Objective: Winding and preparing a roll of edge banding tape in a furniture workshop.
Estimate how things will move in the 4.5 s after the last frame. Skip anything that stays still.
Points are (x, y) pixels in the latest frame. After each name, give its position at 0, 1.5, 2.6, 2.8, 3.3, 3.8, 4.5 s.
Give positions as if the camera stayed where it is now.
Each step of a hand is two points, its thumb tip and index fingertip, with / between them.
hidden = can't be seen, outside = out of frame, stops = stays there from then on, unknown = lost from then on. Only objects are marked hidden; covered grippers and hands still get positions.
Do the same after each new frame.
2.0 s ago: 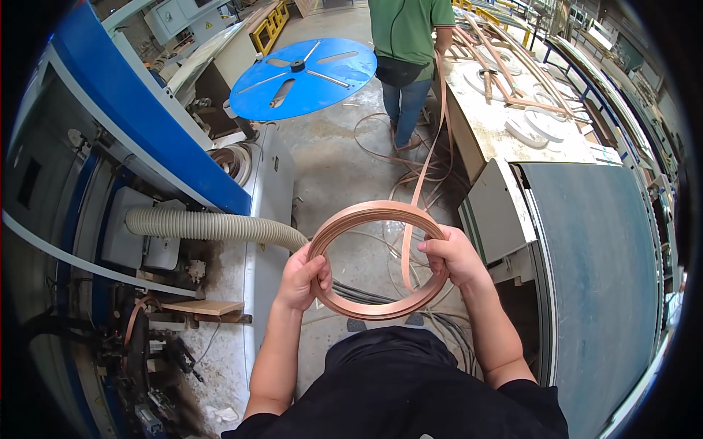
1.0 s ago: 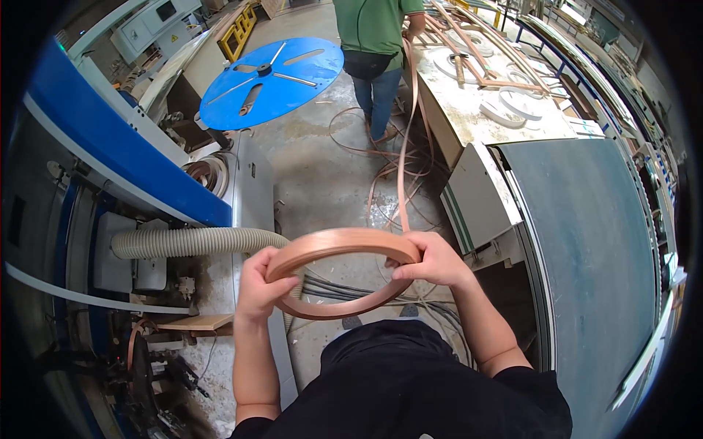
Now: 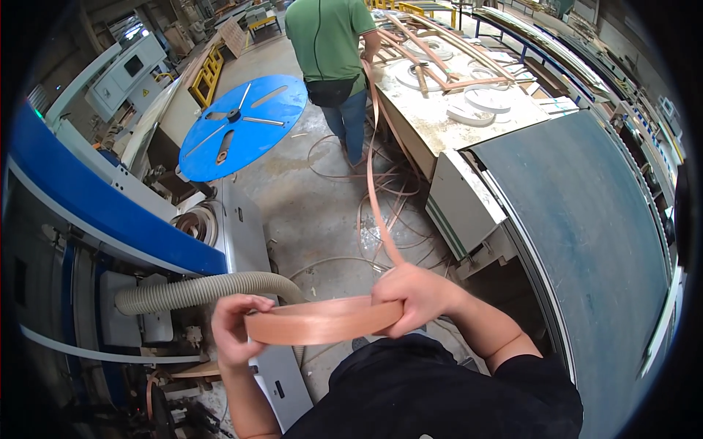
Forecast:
copper-brown edge banding roll: (324, 320) (331, 323) (321, 319) (321, 318) (319, 319) (314, 323) (306, 307)
left hand: (277, 339)/(255, 303) (316, 353)/(302, 331) (295, 352)/(278, 329) (293, 352)/(277, 330) (290, 352)/(275, 330) (300, 350)/(288, 324) (281, 340)/(268, 318)
right hand: (376, 332)/(382, 316) (373, 329)/(356, 287) (377, 315)/(362, 278) (380, 312)/(366, 276) (379, 309)/(369, 274) (349, 322)/(335, 293) (350, 317)/(328, 275)

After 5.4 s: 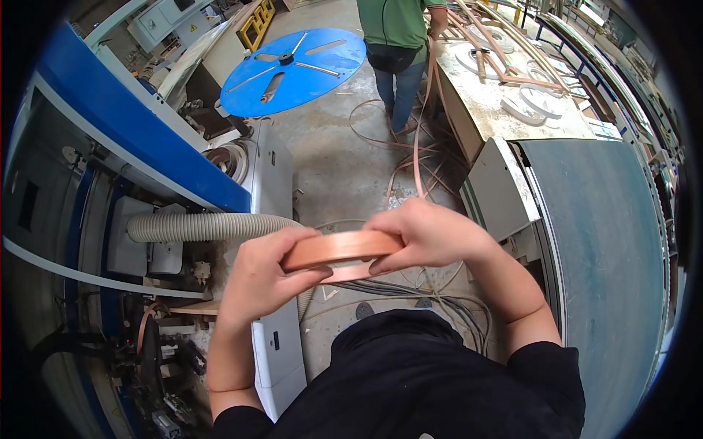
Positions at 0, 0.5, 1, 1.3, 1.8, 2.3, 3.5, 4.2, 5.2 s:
copper-brown edge banding roll: (343, 255) (347, 242) (346, 251) (354, 253) (359, 266) (353, 272) (352, 298) (365, 302) (370, 291)
left hand: (324, 279)/(312, 243) (287, 278)/(268, 236) (291, 246)/(290, 228) (301, 247)/(301, 227) (334, 264)/(327, 239) (322, 296)/(322, 269) (323, 320)/(303, 315) (355, 326)/(344, 305) (345, 316)/(328, 292)
right hand: (377, 273)/(368, 244) (390, 261)/(399, 237) (384, 253)/(389, 231) (383, 247)/(390, 235) (379, 261)/(382, 238) (392, 285)/(387, 262) (393, 299)/(395, 285) (383, 309)/(391, 292) (400, 285)/(415, 265)

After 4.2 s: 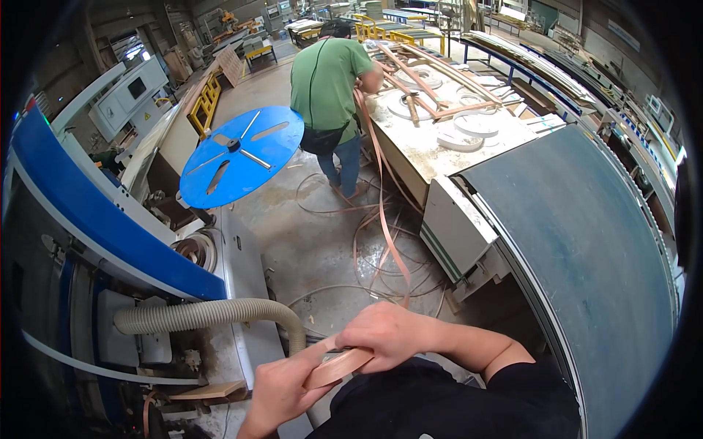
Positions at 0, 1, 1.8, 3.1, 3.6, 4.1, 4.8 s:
copper-brown edge banding roll: (335, 361) (334, 351) (315, 334) (308, 339) (322, 349) (325, 356) (332, 352)
left hand: (333, 382)/(318, 367) (319, 376)/(299, 358) (302, 359)/(283, 342) (283, 376)/(260, 354) (276, 379)/(267, 361) (314, 386)/(293, 345) (323, 388)/(302, 357)
right hand: (352, 363)/(355, 348) (357, 341)/(367, 322) (351, 317)/(374, 305) (354, 327)/(343, 307) (367, 357)/(350, 340) (362, 360)/(350, 347) (366, 358)/(361, 347)

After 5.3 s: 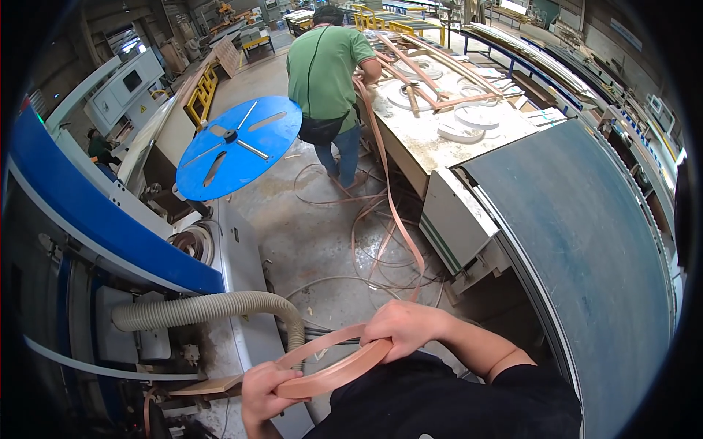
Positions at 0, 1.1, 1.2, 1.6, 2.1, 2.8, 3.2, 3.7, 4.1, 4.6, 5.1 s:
copper-brown edge banding roll: (332, 361) (335, 368) (336, 368) (339, 364) (339, 363) (335, 363) (329, 354) (337, 355) (348, 353) (344, 357) (346, 347)
left hand: (314, 399)/(297, 375) (295, 398)/(289, 379) (295, 399)/(290, 379) (298, 388)/(291, 367) (304, 387)/(295, 363) (325, 396)/(307, 371) (331, 385)/(324, 368) (352, 376)/(335, 349) (333, 379)/(320, 358) (321, 384)/(312, 361) (353, 373)/(335, 348)
right hand: (376, 359)/(364, 347) (382, 360)/(370, 352) (382, 360)/(370, 352) (387, 363)/(378, 352) (389, 361)/(379, 351) (381, 357)/(372, 345) (365, 360)/(355, 348) (368, 357)/(369, 343) (385, 350)/(378, 336) (381, 353)/(366, 336) (372, 350)/(363, 340)

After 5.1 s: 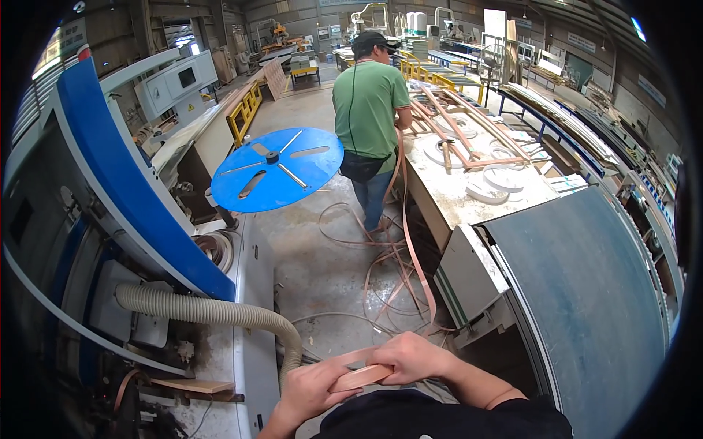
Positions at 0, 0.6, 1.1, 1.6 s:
left hand: (358, 393)/(347, 367) (346, 391)/(343, 371) (334, 401)/(325, 365) (332, 408)/(322, 387)

